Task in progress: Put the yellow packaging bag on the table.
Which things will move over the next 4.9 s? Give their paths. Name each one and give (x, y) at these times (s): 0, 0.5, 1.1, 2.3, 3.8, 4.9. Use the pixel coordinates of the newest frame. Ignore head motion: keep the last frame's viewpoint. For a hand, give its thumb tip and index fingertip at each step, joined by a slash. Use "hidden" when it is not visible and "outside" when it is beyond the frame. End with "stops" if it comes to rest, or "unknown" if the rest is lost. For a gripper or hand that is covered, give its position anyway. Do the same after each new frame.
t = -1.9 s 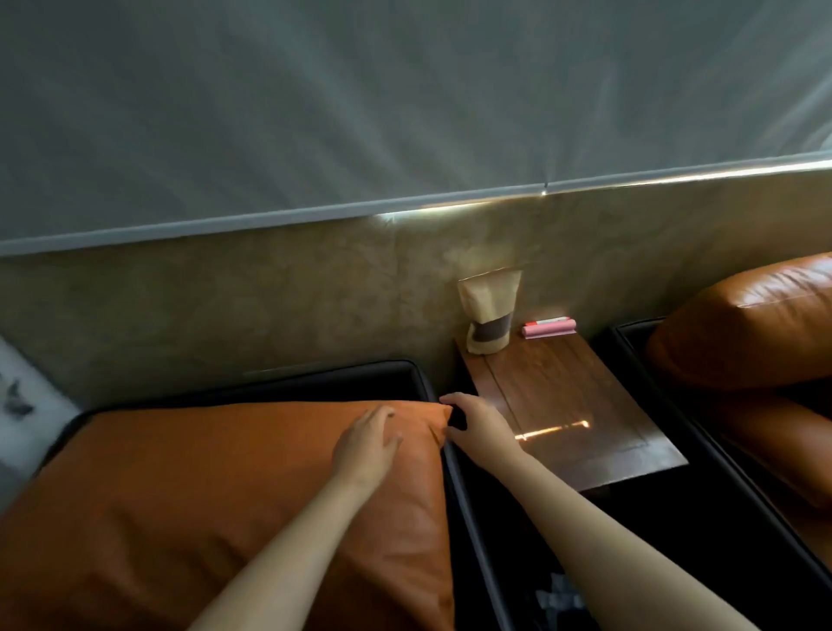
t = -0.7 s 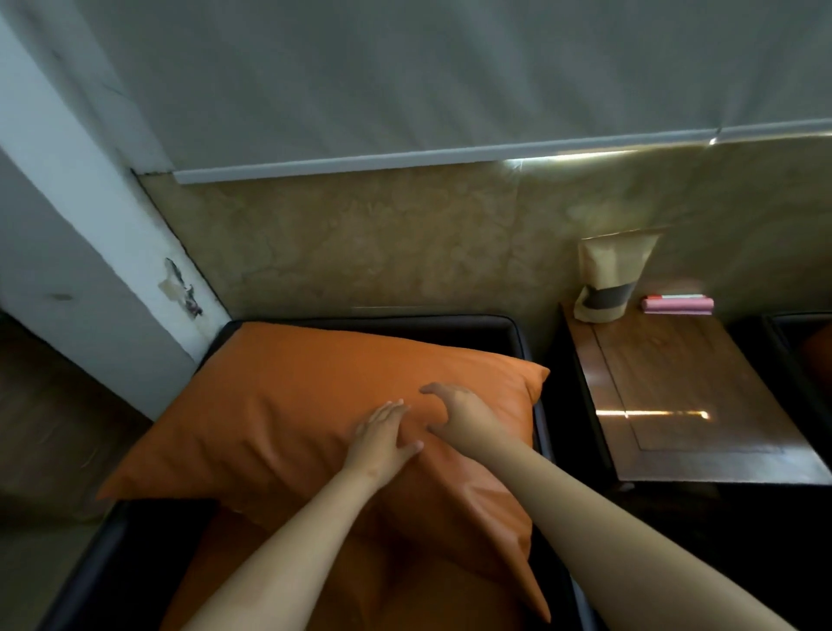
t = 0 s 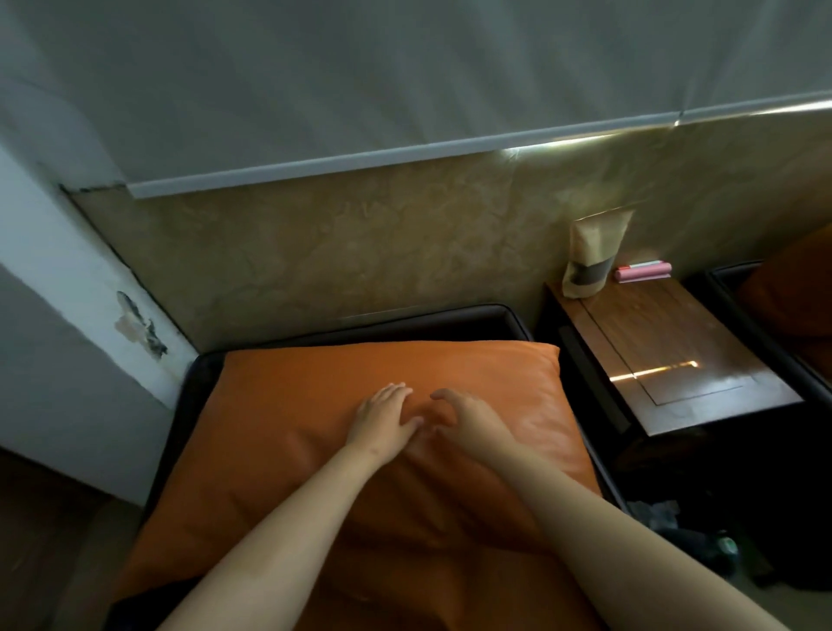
large orange leather cushion: (370, 455) (370, 455) (371, 461) (378, 511) (412, 500) (412, 500)
left hand: (420, 410)/(410, 379) (416, 381)/(407, 357) (423, 333)/(411, 326) (407, 392)/(396, 394) (278, 387)/(277, 365) (210, 373)/(206, 355)
right hand: (436, 426)/(431, 392) (436, 387)/(434, 365) (441, 343)/(444, 335) (452, 398)/(464, 408) (320, 377)/(327, 360) (246, 339)/(238, 330)

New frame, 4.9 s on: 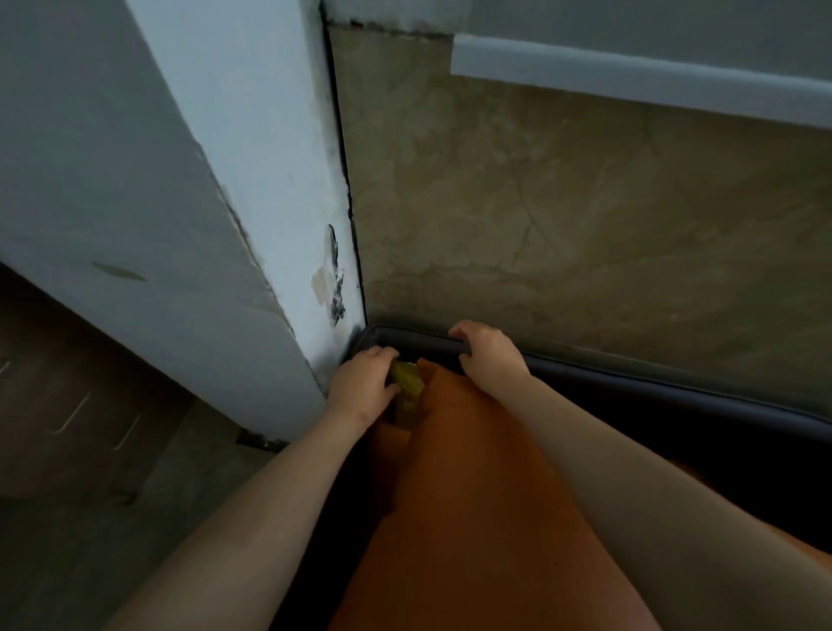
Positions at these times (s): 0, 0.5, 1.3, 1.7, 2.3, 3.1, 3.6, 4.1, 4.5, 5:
yellow packaging bag: (407, 388) (424, 383) (427, 390) (435, 384) (510, 373) outside hidden hidden outside outside
left hand: (400, 383)/(398, 349) (407, 367)/(414, 351) (409, 365)/(409, 366) (417, 359)/(416, 362) (499, 312)/(497, 316) unknown
right hand: (465, 353)/(451, 330) (442, 377)/(448, 358) (457, 382)/(454, 382) (473, 371)/(472, 373) (596, 348)/(593, 364) unknown

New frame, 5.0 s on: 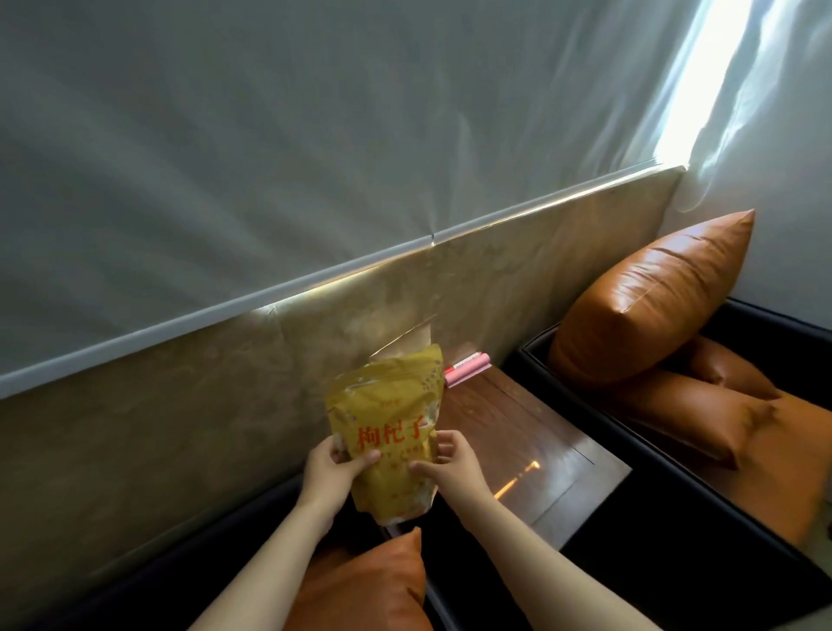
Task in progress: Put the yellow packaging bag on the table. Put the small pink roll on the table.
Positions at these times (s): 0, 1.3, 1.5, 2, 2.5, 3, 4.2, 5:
large orange leather cushion: (364, 592) (364, 592) (364, 592) (364, 592) (364, 592) (364, 592) outside outside
yellow packaging bag: (387, 436) (430, 384) stops
left hand: (380, 453)/(369, 441) (424, 424)/(404, 419) (436, 457)/(419, 445) (431, 522)/(413, 502) outside/(375, 606) outside outside outside
right hand: (406, 468)/(426, 440) (442, 415)/(457, 393) (439, 440)/(449, 419) (426, 512)/(431, 470) outside/(414, 568) outside outside outside

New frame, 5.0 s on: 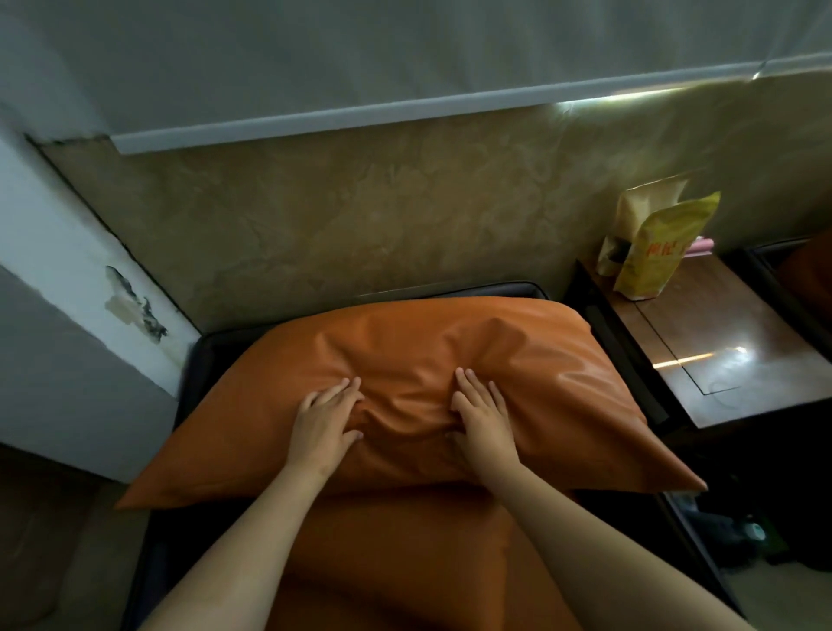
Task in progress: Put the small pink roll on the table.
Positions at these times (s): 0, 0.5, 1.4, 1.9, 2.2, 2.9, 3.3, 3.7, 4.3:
large orange leather cushion: (416, 397) (391, 344) (383, 336) (384, 385) (388, 398) (389, 344) (382, 330) (385, 323) (386, 322)
left hand: (362, 427)/(360, 378) (344, 311)/(343, 313) (381, 348)/(362, 293) (397, 406)/(386, 338) (399, 448)/(387, 353) (377, 353)/(370, 300) (416, 401)/(407, 311) (414, 383)/(409, 295) (416, 378)/(409, 294)
right hand: (450, 427)/(449, 406) (447, 319)/(445, 306) (420, 314)/(425, 299) (432, 385)/(435, 347) (444, 421)/(451, 390) (446, 433)/(455, 398) (430, 412)/(448, 356) (439, 423)/(449, 394) (423, 449)/(446, 429)

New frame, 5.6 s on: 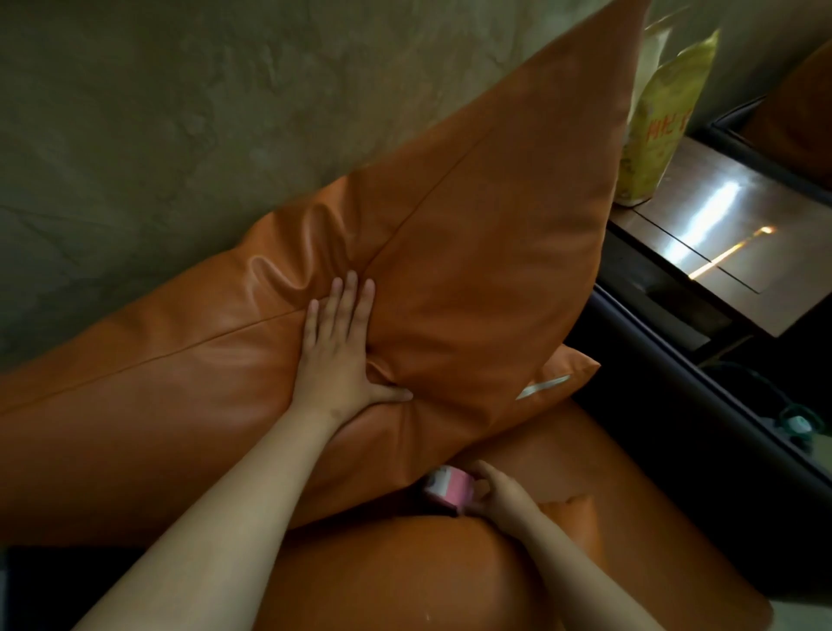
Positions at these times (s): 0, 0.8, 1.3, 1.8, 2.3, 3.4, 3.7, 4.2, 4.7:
large orange leather cushion: (345, 325) (342, 328) (344, 326) (345, 329) (344, 356) (325, 427) (390, 376) stops
small pink roll with label: (450, 487) (451, 478) (448, 482) (461, 486) (518, 491) (749, 581) outside hidden outside
left hand: (415, 400)/(361, 278) (415, 401)/(365, 279) (416, 399)/(364, 280) (416, 401)/(364, 281) (420, 436)/(367, 312) (520, 616)/(456, 469) outside unknown
right hand: (457, 505)/(465, 474) (462, 485)/(464, 455) (456, 489)/(458, 458) (467, 518)/(477, 480) (528, 535)/(544, 486) outside/(809, 561) outside unknown

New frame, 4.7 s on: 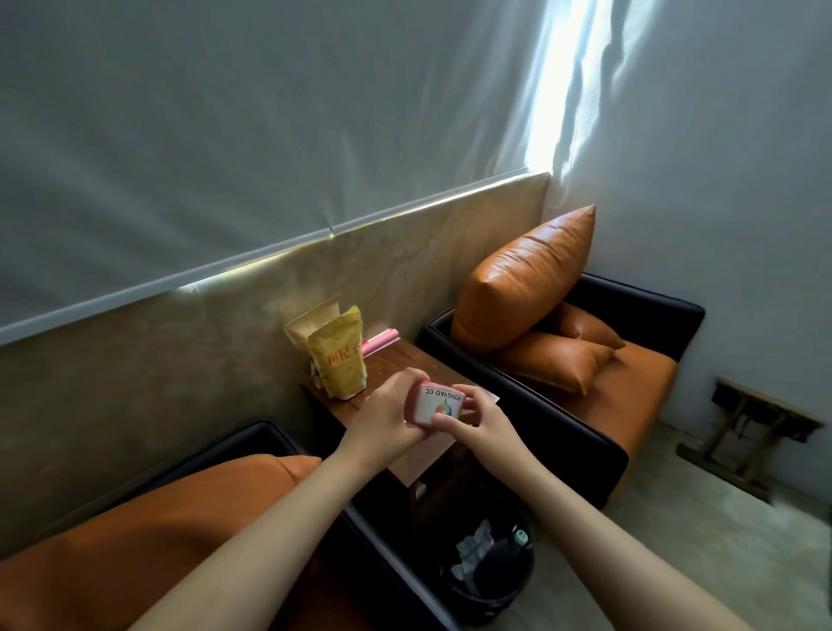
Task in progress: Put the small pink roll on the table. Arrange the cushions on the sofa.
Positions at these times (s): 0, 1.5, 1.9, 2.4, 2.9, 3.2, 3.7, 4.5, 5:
small pink roll with label: (434, 405) (378, 350) stops
left hand: (448, 425)/(430, 380) (379, 366)/(367, 355) (384, 373)/(369, 364) (396, 380)/(399, 370) (383, 432)/(380, 411) (333, 498)/(324, 460) (275, 578)/(253, 525) outside/(296, 609) outside
right hand: (430, 416)/(446, 388) (386, 363)/(388, 346) (391, 370)/(389, 354) (408, 383)/(401, 363) (394, 419)/(381, 397) (346, 478)/(326, 444) (304, 546)/(275, 499) (360, 627)/(327, 572) outside

